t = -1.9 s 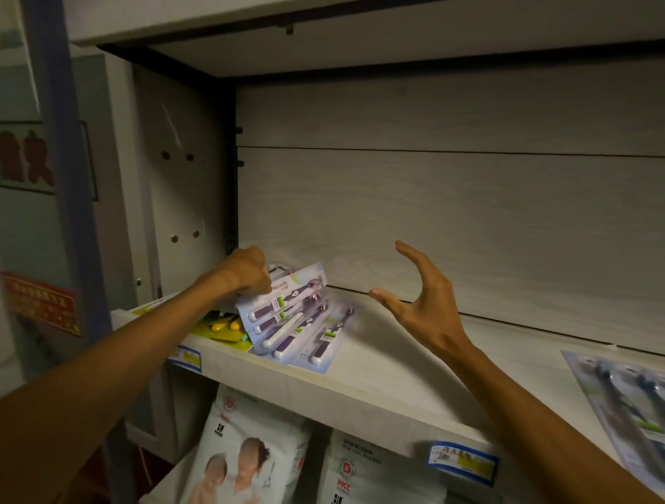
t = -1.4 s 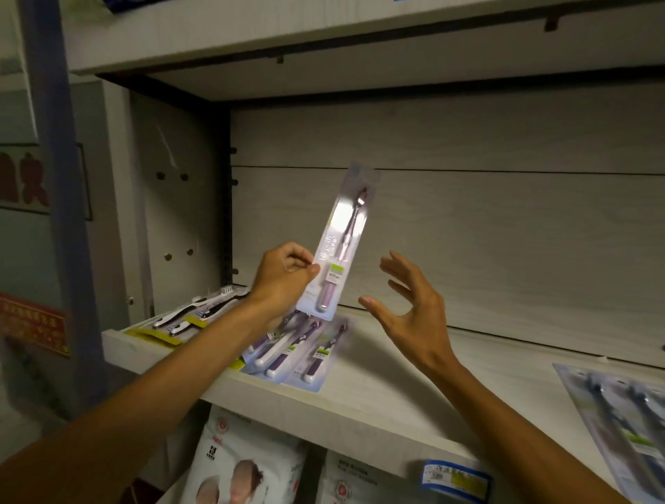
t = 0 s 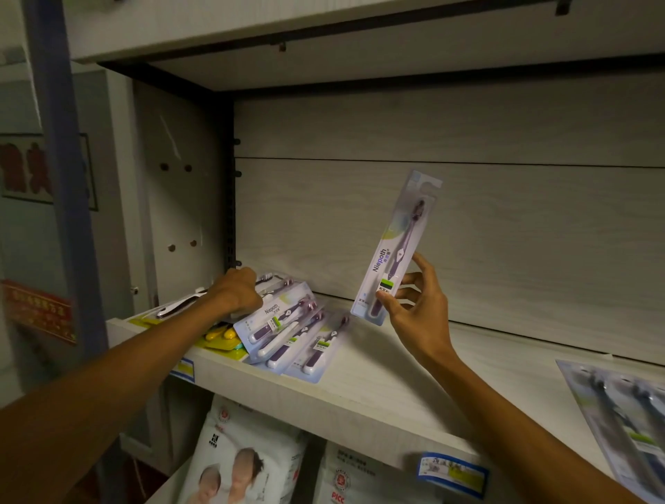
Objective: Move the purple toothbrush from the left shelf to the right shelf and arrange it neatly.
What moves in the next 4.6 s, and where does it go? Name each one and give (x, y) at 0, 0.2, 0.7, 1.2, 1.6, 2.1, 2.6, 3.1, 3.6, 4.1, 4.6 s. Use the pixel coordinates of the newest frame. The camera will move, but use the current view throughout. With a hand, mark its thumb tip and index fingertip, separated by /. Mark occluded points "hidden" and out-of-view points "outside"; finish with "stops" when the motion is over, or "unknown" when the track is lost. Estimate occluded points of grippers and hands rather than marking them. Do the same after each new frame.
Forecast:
purple toothbrush pack: (397, 247) (398, 250) (407, 248) (513, 275) (587, 374) (586, 418) (591, 430) stops
purple toothbrush pack: (268, 285) (273, 286) (281, 229) (425, 260) (462, 283) (469, 293) (484, 287) (533, 286) (555, 389) (537, 409) (540, 411)
left hand: (262, 300)/(250, 289) (264, 294)/(251, 286) (274, 263)/(257, 247) (430, 301)/(399, 266) (472, 331)/(435, 289) (480, 336)/(444, 297) (492, 337)/(457, 293) (503, 333)/(462, 288) (510, 337)/(445, 273) (513, 341)/(451, 276) (514, 340)/(438, 269)
right hand: (376, 292)/(406, 252) (377, 294)/(408, 255) (384, 292)/(414, 254) (501, 317)/(530, 262) (585, 400)/(571, 346) (593, 426)/(564, 398) (536, 347)/(532, 314) (500, 305)/(522, 277) (537, 373)/(556, 357) (521, 392)/(542, 363) (520, 342)/(542, 311)

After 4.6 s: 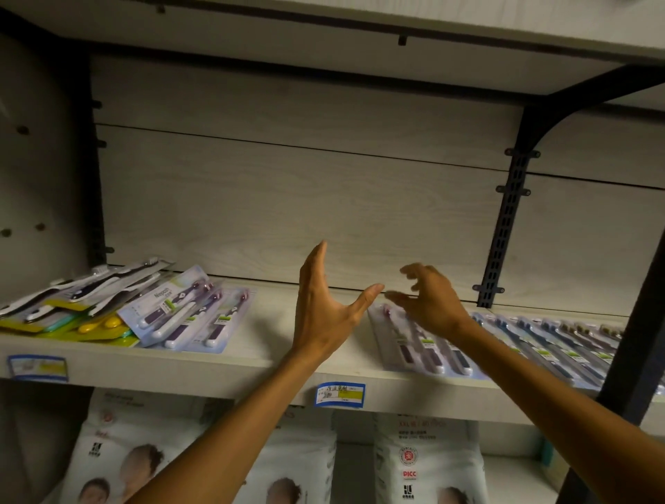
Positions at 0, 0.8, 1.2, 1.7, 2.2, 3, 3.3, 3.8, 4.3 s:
purple toothbrush pack: (164, 302) (164, 302) (175, 287) (164, 276) (250, 243) (281, 240) (283, 241) (288, 242) (308, 235)
purple toothbrush pack: (177, 315) (177, 315) (177, 315) (177, 315) (177, 315) (177, 315) (177, 316) (188, 308) (239, 234)
left hand: (379, 286)/(326, 238) (156, 279)/(141, 265) (158, 295)/(145, 280) (142, 284)/(132, 265) (218, 259)/(224, 249) (181, 291)/(169, 299) (188, 295)/(164, 309) (200, 303)/(183, 299) (239, 259)/(213, 229)
right hand: (385, 291)/(399, 268) (276, 259)/(299, 225) (275, 272)/(293, 240) (274, 276)/(291, 246) (267, 271)/(281, 241) (278, 268)/(291, 249) (278, 268)/(292, 249) (280, 268)/(296, 249) (299, 262)/(314, 243)

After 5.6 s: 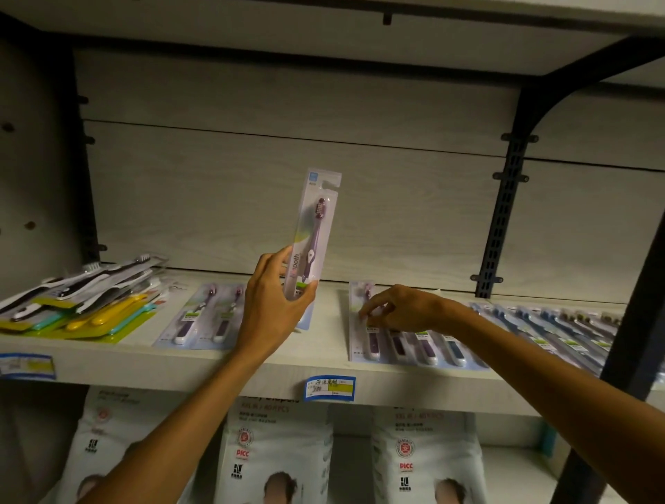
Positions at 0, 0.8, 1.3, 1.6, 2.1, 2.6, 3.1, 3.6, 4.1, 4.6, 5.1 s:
purple toothbrush pack: (312, 249) (311, 240) (335, 255) (343, 308) (340, 325) stops
purple toothbrush pack: (193, 315) (193, 315) (193, 315) (193, 315) (193, 315) (193, 315) (192, 310) (191, 306) (193, 264) (277, 242) (308, 247)
purple toothbrush pack: (228, 316) (228, 316) (228, 316) (228, 316) (228, 316) (228, 316) (228, 316) (228, 316) (228, 316) (228, 316) (235, 303)
left hand: (315, 281)/(292, 247) (322, 277)/(293, 244) (313, 269)/(286, 238) (313, 268)/(282, 235) (316, 270)/(285, 237) (322, 274)/(291, 237) (210, 265)/(200, 257) (207, 300)/(176, 315) (201, 272)/(180, 290) (252, 257)/(237, 253) (246, 311)/(227, 308)
right hand: (369, 318)/(359, 312) (328, 256)/(327, 243) (337, 257)/(339, 245) (349, 293)/(350, 298) (343, 308)/(339, 302) (343, 312)/(338, 316) (291, 266)/(284, 262) (232, 272)/(231, 264) (222, 262)/(237, 260) (272, 246)/(278, 238) (308, 252)/(313, 239)

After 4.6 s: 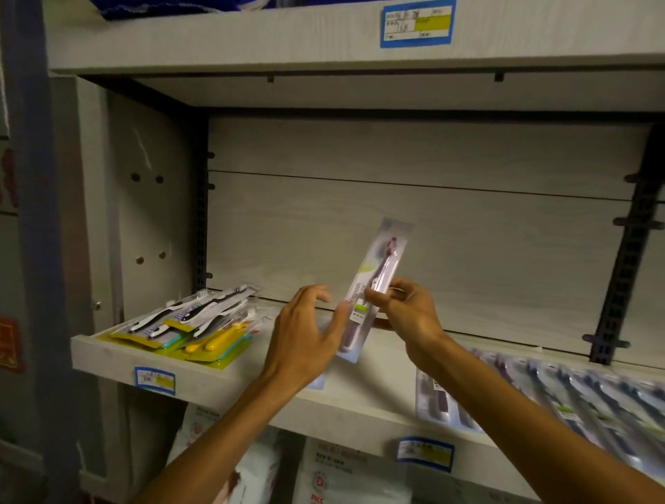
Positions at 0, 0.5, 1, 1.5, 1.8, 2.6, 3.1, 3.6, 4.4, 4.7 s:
purple toothbrush pack: (372, 289) (403, 295) (400, 289) (439, 272) (436, 277) (407, 369) (410, 379) stops
purple toothbrush pack: (318, 380) (325, 342) (325, 300) (341, 292) (334, 290) (343, 297) (346, 301) (362, 327) (385, 373) (386, 373)
left hand: (349, 303)/(334, 297) (333, 351)/(316, 347) (323, 327)/(311, 321) (348, 322)/(324, 288) (339, 324)/(320, 288) (353, 333)/(334, 291) (346, 332)/(336, 294) (362, 352)/(354, 307) (395, 379)/(395, 363) (391, 381)/(391, 363)
right hand: (365, 291)/(370, 283) (400, 299)/(405, 286) (397, 294)/(402, 280) (431, 279)/(434, 266) (430, 283)/(432, 271) (405, 360)/(416, 347) (408, 314)/(418, 287) (419, 306)/(442, 273) (418, 316)/(451, 271) (417, 318)/(449, 273)

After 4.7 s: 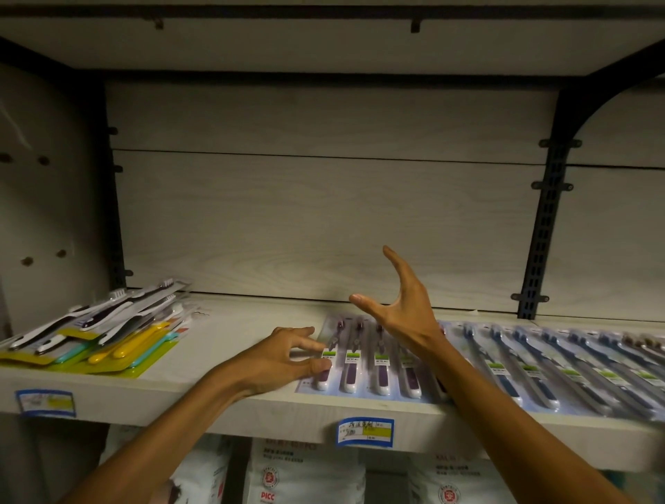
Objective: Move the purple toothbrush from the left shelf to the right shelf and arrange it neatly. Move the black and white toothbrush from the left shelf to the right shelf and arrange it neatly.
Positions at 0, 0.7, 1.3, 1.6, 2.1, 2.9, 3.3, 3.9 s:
purple toothbrush pack: (327, 354) (305, 338) stops
black and white toothbrush pack: (125, 310) (125, 310) (125, 310) (125, 310) (128, 297) (186, 259) (198, 259) (210, 259)
left hand: (331, 363)/(332, 344) (317, 335)/(288, 263) (114, 280)/(96, 255) (119, 301)/(99, 299) (110, 305)/(96, 320) (175, 285)/(167, 282) (103, 270)/(97, 260) (57, 322)/(45, 324)
right hand: (353, 294)/(385, 244) (356, 290)/(385, 239) (239, 216)/(280, 174) (173, 248)/(216, 198) (178, 272)/(208, 228) (187, 271)/(206, 242) (203, 272)/(216, 243) (212, 273)/(227, 247)

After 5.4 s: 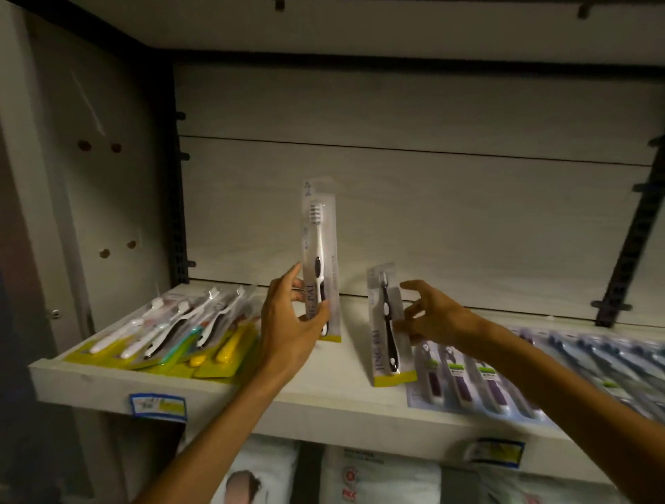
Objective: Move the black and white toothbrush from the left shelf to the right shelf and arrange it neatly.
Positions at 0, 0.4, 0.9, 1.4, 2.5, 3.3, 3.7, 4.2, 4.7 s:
black and white toothbrush pack: (389, 324) (396, 356) (393, 367) stops
black and white toothbrush pack: (321, 260) (326, 267) (332, 269) (347, 290) (368, 358) (357, 362) stops
black and white toothbrush pack: (177, 327) (177, 327) (177, 327) (177, 327) (177, 327) (177, 327) (179, 325) (178, 315) (243, 254)
left hand: (331, 301)/(305, 263) (336, 308)/(313, 272) (341, 308)/(313, 265) (346, 317)/(336, 272) (380, 359)/(358, 352) (198, 265)/(184, 221) (197, 321)/(178, 325) (190, 316)/(168, 322) (239, 282)/(226, 266)
right hand: (400, 326)/(398, 287) (405, 346)/(386, 324) (396, 303)/(385, 275) (408, 269)/(426, 230) (404, 286)/(423, 241) (355, 245)/(371, 203) (282, 251)/(301, 210) (273, 266)/(288, 225) (265, 269)/(281, 232)

